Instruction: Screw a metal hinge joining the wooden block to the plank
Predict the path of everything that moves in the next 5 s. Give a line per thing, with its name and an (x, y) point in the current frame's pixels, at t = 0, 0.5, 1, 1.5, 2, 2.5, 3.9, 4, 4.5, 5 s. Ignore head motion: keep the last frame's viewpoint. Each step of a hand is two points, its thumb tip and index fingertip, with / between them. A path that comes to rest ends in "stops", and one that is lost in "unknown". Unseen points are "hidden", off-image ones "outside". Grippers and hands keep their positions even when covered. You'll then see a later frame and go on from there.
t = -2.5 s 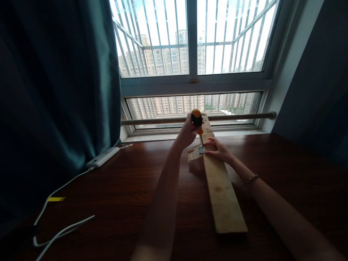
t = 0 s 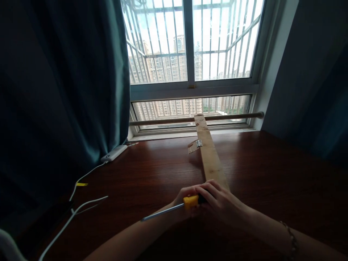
yellow and black screwdriver: (189, 202) (228, 147) (246, 156) (245, 158) stops
small wooden block with hinge: (192, 147) (192, 147) (192, 147) (192, 147) (192, 147) (192, 147) (190, 144) (190, 144) (191, 141) (192, 139)
left hand: (197, 189)/(203, 193) (197, 180)/(209, 183) (197, 183)/(207, 184) (198, 184)/(208, 186) (198, 184)/(208, 187) (197, 182)/(204, 184) (186, 146)/(187, 144) (188, 146)/(187, 144) (197, 153)/(192, 146) (199, 155)/(193, 144)
right hand: (202, 203)/(193, 189) (232, 156)/(232, 153) (247, 159)/(253, 160) (246, 161)/(252, 162) (243, 162)/(251, 162) (242, 157)/(248, 152) (204, 145)/(202, 142) stops

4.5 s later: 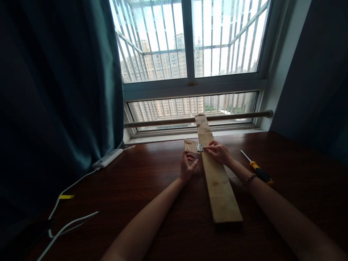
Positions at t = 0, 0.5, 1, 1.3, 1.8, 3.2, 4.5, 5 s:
small wooden block with hinge: (191, 146) (192, 144) (194, 143) (196, 142) (199, 141) (207, 141) (209, 146) (210, 146)
left hand: (198, 161)/(192, 151) (200, 163)/(193, 150) (202, 165)/(196, 149) (202, 166)/(196, 149) (202, 165)/(198, 149) (202, 164)/(202, 154) unknown
right hand: (208, 150)/(204, 148) (208, 149)/(204, 148) (208, 149)/(204, 148) (209, 149)/(204, 146) (213, 146)/(205, 140) (216, 144)/(211, 141) (220, 147)/(213, 143) (221, 147)/(214, 144)

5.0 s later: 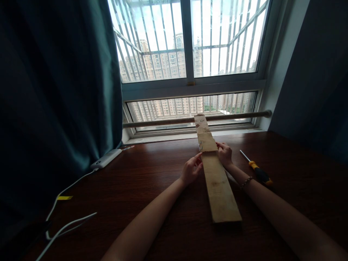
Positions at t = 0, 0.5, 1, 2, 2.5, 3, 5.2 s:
long wooden plank: (214, 170) (214, 170) (214, 170) (214, 170) (214, 169) (215, 168) (277, 151)
small wooden block with hinge: (209, 146) (209, 146) (208, 146) (208, 146) (209, 147) (210, 146) (267, 135)
left hand: (202, 164)/(202, 153) (202, 164)/(201, 153) (202, 164)/(201, 152) (204, 163)/(206, 163) (205, 166)/(208, 164) (202, 164)/(206, 164) (268, 148)/(273, 153)
right hand: (220, 147)/(214, 143) (221, 147)/(214, 142) (220, 147)/(214, 141) (226, 157)/(225, 160) (222, 169)/(218, 174) (223, 171)/(218, 176) (285, 155)/(283, 161)

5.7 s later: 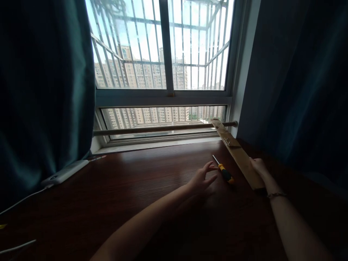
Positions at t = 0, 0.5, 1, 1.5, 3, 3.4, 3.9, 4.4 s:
long wooden plank: (239, 154) (232, 155) stops
small wooden block with hinge: (231, 142) (224, 143) stops
left hand: (218, 177)/(216, 162) (175, 198)/(177, 178) (170, 211)/(175, 180) (179, 227)/(191, 212) stops
right hand: (249, 158)/(249, 164) (215, 161)/(213, 161) (171, 211)/(165, 188) (169, 241)/(155, 220) (167, 239)/(155, 221) stops

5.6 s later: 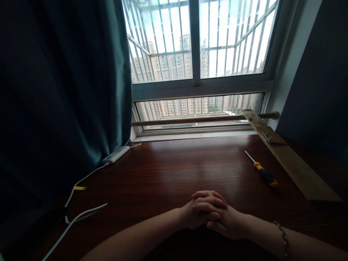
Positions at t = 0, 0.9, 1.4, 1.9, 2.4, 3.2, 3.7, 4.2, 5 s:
left hand: (220, 220)/(230, 209) (220, 220)/(229, 209) (220, 221)/(229, 209) (220, 221)/(229, 209) (220, 221)/(229, 209) (220, 219)/(228, 209) (220, 219)/(226, 209) (217, 213)/(227, 205) (214, 201)/(206, 206)
right hand: (207, 231)/(194, 209) (208, 230)/(194, 209) (207, 229)/(194, 210) (208, 230)/(194, 209) (208, 230)/(194, 209) (207, 229)/(194, 210) (207, 227)/(195, 209) (205, 218)/(195, 208) (259, 168)/(265, 172)

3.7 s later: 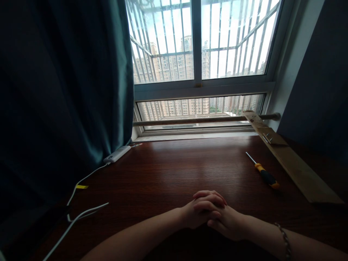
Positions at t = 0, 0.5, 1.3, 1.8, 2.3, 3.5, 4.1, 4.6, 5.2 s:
long wooden plank: (284, 154) (284, 154) (284, 154) (284, 155) (286, 156) (268, 149) (219, 164) (222, 168) (222, 169)
small wooden block with hinge: (273, 138) (273, 138) (273, 138) (274, 139) (275, 138) (260, 129) (214, 143) (216, 147) (218, 147)
left hand: (220, 219)/(227, 209) (218, 213)/(227, 206) (214, 201)/(206, 206) (214, 202)/(207, 210) (268, 162)/(263, 159) (274, 165)/(265, 156) (218, 178)/(216, 168) (219, 182)/(219, 171) (219, 180)/(216, 170)
right hand: (207, 227)/(195, 209) (206, 218)/(196, 208) (259, 169)/(266, 173) (297, 163)/(301, 166) (302, 164)/(300, 169) (285, 160)/(278, 165) (231, 174)/(229, 177) (233, 179)/(232, 181) (233, 179)/(231, 179)

